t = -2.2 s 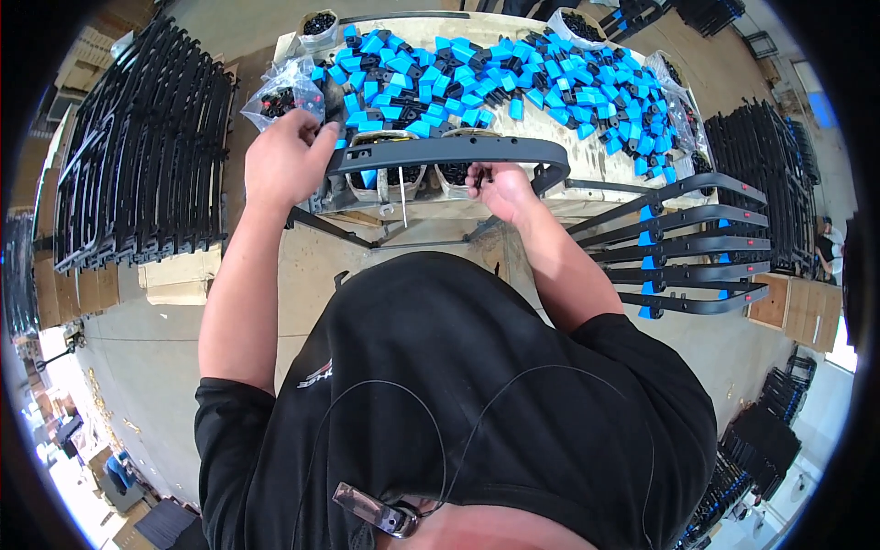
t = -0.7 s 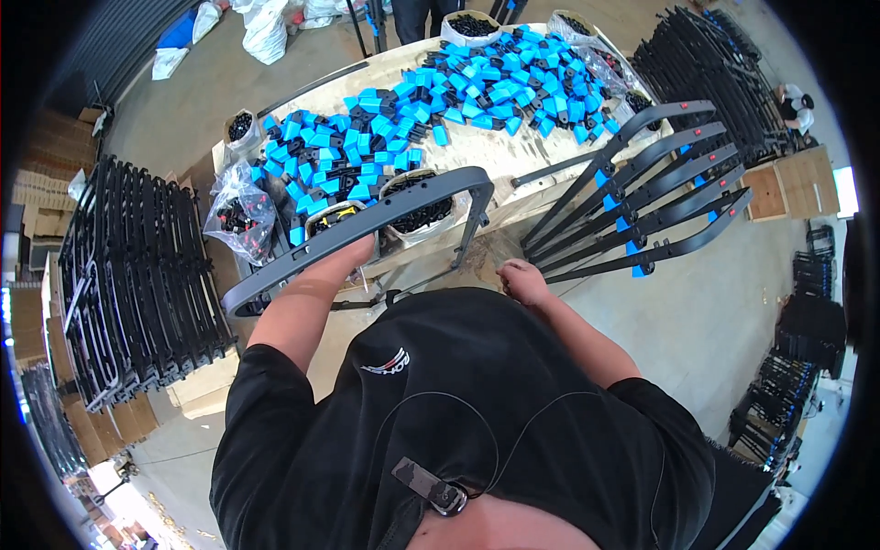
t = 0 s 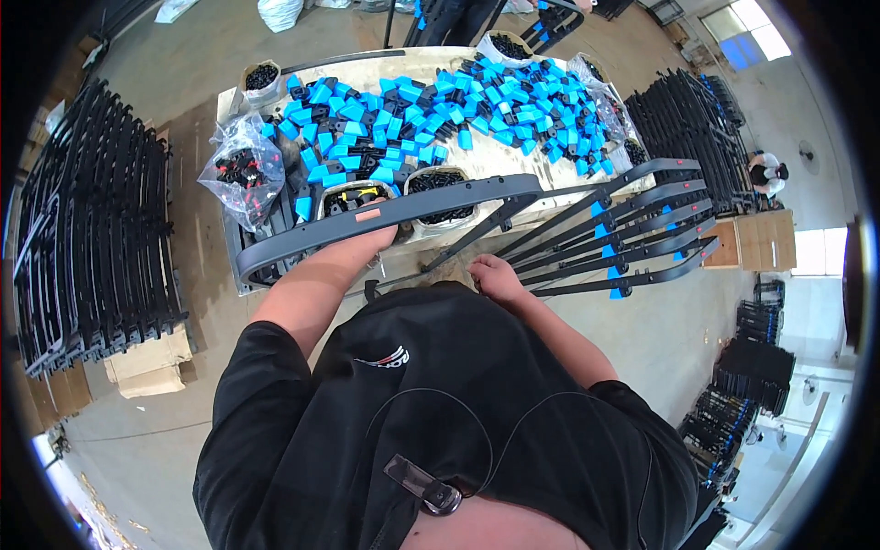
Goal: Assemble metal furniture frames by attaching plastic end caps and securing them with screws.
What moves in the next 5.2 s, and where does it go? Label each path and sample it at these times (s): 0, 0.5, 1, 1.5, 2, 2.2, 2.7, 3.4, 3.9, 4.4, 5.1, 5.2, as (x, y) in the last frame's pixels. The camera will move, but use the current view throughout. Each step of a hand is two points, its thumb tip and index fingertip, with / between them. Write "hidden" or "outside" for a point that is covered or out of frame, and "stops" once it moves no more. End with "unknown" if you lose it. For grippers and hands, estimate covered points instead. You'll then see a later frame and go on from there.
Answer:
handful of black screws: hidden hidden (464, 265) (491, 274) hidden hidden hidden hidden hidden hidden (510, 285) (511, 276)
blue and black plastic end cap: hidden hidden hidden hidden hidden hidden hidden (514, 222) (493, 278) (426, 277) (333, 277) (360, 274)
blue and black plastic end cap: hidden hidden hidden hidden hidden hidden hidden (530, 214) (443, 220) (342, 232) stops
left hand: (400, 208)/(393, 210) (394, 209)/(390, 210) (408, 224)/(406, 209) (401, 258)/(398, 248) (397, 259)/(395, 255) (402, 271)/(396, 268) (400, 290)/(394, 291) (417, 269)/(408, 264) (484, 281)/(511, 252) (339, 218)/(330, 220) (338, 254)/(336, 260) (377, 268)/(372, 271)
right hand: (468, 268)/(468, 272) (465, 270)/(462, 275) (457, 245)/(453, 254) (487, 248)/(488, 268) (506, 135)/(512, 140) (492, 120)/(498, 122) (475, 108)/(480, 110) (522, 226)/(522, 232) (499, 271)/(506, 278) (492, 300)/(495, 318) (514, 266)/(506, 272) (520, 252)/(500, 261)

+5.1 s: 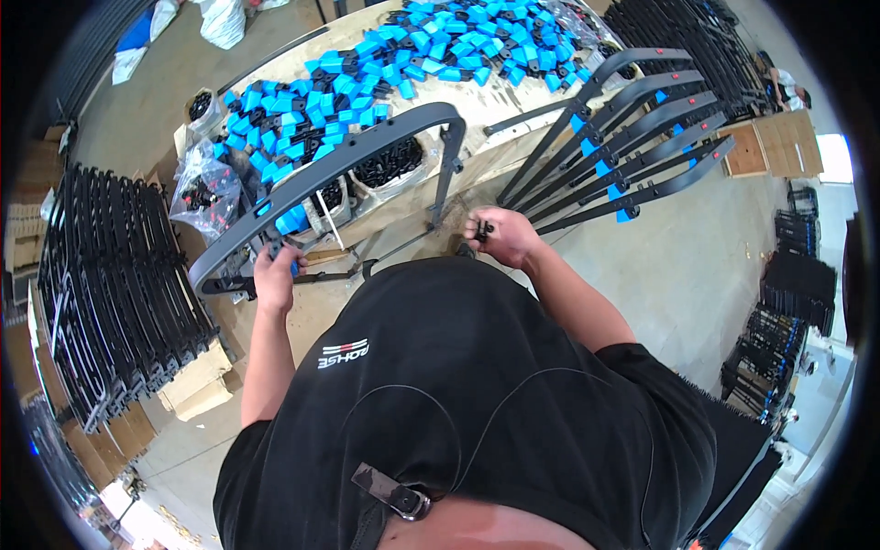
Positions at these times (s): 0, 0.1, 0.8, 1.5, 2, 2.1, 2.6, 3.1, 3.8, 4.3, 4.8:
handful of black screws: (483, 230) (475, 220) (482, 204) hidden hidden hidden hidden hidden hidden hidden (480, 182)
blue and black plastic end cap: (293, 265) (307, 257) (461, 202) (456, 210) (456, 193) (457, 194) (457, 192) (454, 190) (453, 191) (454, 195) hidden
black screw: hidden hidden hidden (466, 182) (451, 169) (451, 169) (452, 169) (453, 168) (454, 174) hidden hidden
left hand: (292, 243)/(293, 249) (322, 248)/(320, 251) (473, 216)/(462, 207) (459, 206)/(450, 201) (457, 191)/(453, 184) (456, 190)/(452, 185) (457, 187)/(454, 182) (452, 187)/(450, 186) (448, 188)/(446, 189) (446, 190)/(442, 191) (484, 194)/(480, 174)
right hand: (482, 208)/(474, 216) (480, 191)/(459, 206) (470, 160)/(452, 198) (471, 175)/(469, 187) (459, 165)/(455, 174) (458, 170)/(455, 178) (458, 157)/(459, 171) (455, 161)/(455, 175) (448, 161)/(455, 178) (445, 163)/(446, 178) (470, 139)/(448, 180)

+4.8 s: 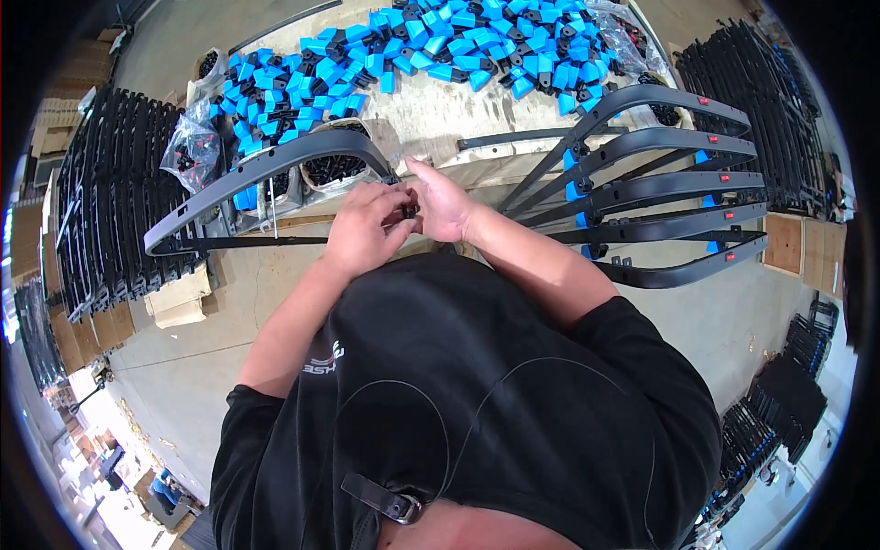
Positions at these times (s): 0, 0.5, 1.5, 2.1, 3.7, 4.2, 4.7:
handful of black screws: (410, 206) (416, 207) hidden hidden (441, 215) (345, 255) hidden
blue and black plastic end cap: (242, 199) (242, 199) (242, 199) (242, 199) (242, 199) (252, 229) (263, 259)
left hand: (403, 222)/(403, 201) (397, 212)/(394, 200) (373, 179)/(378, 193) (375, 179)/(375, 200) (288, 189)/(280, 187) (249, 190)/(250, 193) (218, 284)/(216, 262)
right hand: (411, 157)/(376, 197) (403, 175)/(392, 197) (393, 191)/(405, 185) (394, 190)/(407, 187) (424, 190)/(428, 205) (336, 231)/(340, 245) (232, 251)/(223, 256)

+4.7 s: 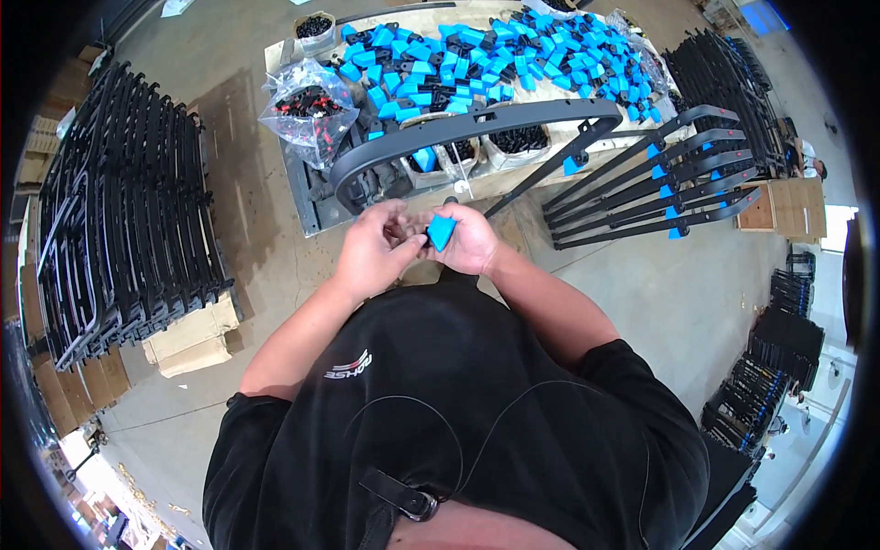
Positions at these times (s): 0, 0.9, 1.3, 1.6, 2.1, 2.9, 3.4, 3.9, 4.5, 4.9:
blue and black plastic end cap: (441, 228) (366, 252) (372, 244) (372, 240) (370, 243) (364, 245) (369, 231) (375, 232) (371, 236) (366, 236)
black screw: (424, 242) (343, 230) (343, 231) (352, 230) stops
left hand: (422, 246)/(412, 219) (339, 236)/(341, 232) (335, 235)/(340, 232) (346, 231)/(351, 232) (334, 222)/(341, 226) (335, 226)/(340, 227) (346, 225)/(346, 225) (349, 235)/(350, 228) (343, 218)/(353, 232) (343, 218)/(347, 233)
right hand: (437, 207)/(411, 216) (361, 268)/(369, 259) (364, 265)/(370, 248) (362, 254)/(363, 240) (362, 250)/(363, 246) (362, 249)/(362, 252) (362, 248)/(363, 237) (366, 249)/(379, 221) (366, 251)/(375, 231) (365, 252)/(375, 232)

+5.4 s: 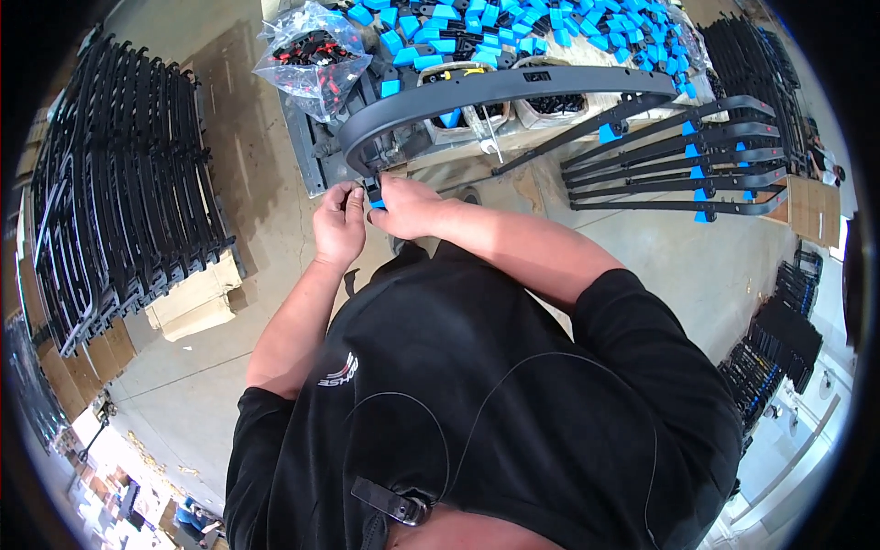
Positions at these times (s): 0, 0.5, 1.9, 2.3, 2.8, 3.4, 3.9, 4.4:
blue and black plastic end cap: (375, 197) (369, 193) (372, 203) (403, 200) (308, 27) (320, 59) (320, 78) (308, 45)
black screw: hidden hidden (331, 200) (337, 194) (365, 188) (365, 191) (324, 136) hidden
left hand: (359, 192)/(358, 192) (355, 193)/(356, 186) (324, 205)/(331, 210) (333, 192)/(340, 198) (359, 199)/(363, 201) (365, 199)/(369, 195) (330, 149)/(329, 144) (273, 52)/(302, 54)
right hand: (375, 215)/(388, 193) (371, 214)/(384, 192) (379, 227)/(384, 206) (402, 225)/(405, 213) (260, 8)/(278, 15) (303, 62)/(331, 60) (306, 93)/(328, 85) (276, 39)/(288, 50)

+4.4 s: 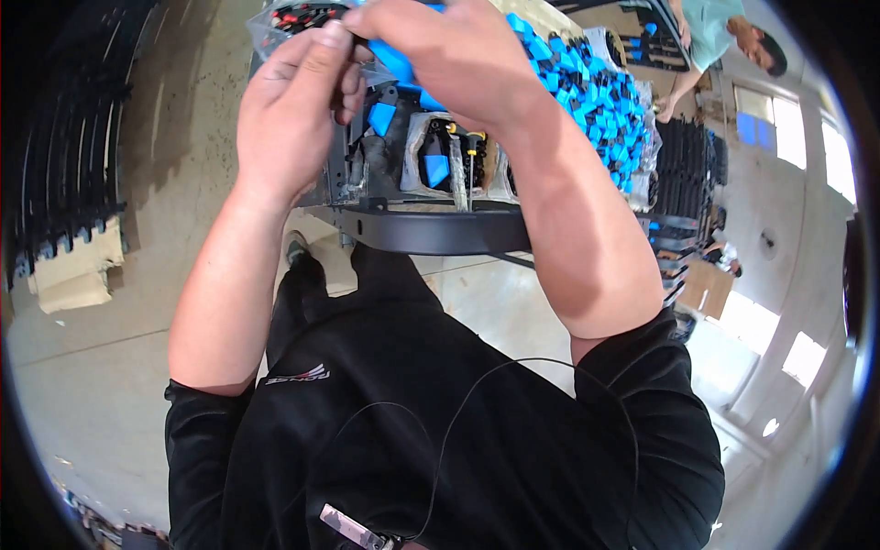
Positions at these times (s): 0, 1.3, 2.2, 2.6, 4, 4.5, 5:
blue and black plastic end cap: (390, 55) hidden (351, 37) (361, 23) (399, 25) (390, 21) (402, 18)
yellow and black T-handle wrench: (472, 165) (470, 197) (340, 401) (317, 330) (224, 275) (224, 350) (192, 319)
left hand: (327, 29)/(360, 54) (475, 232)/(475, 249) (364, 343)/(368, 338) (325, 359)/(322, 358) (229, 266)/(223, 265) (218, 321)/(215, 322) (197, 323)/(183, 305)
right hand: (354, 14)/(354, 40) outside outside/(326, 24) outside/(327, 5) outside/(361, 1) outside/(365, 4) outside/(368, 6)

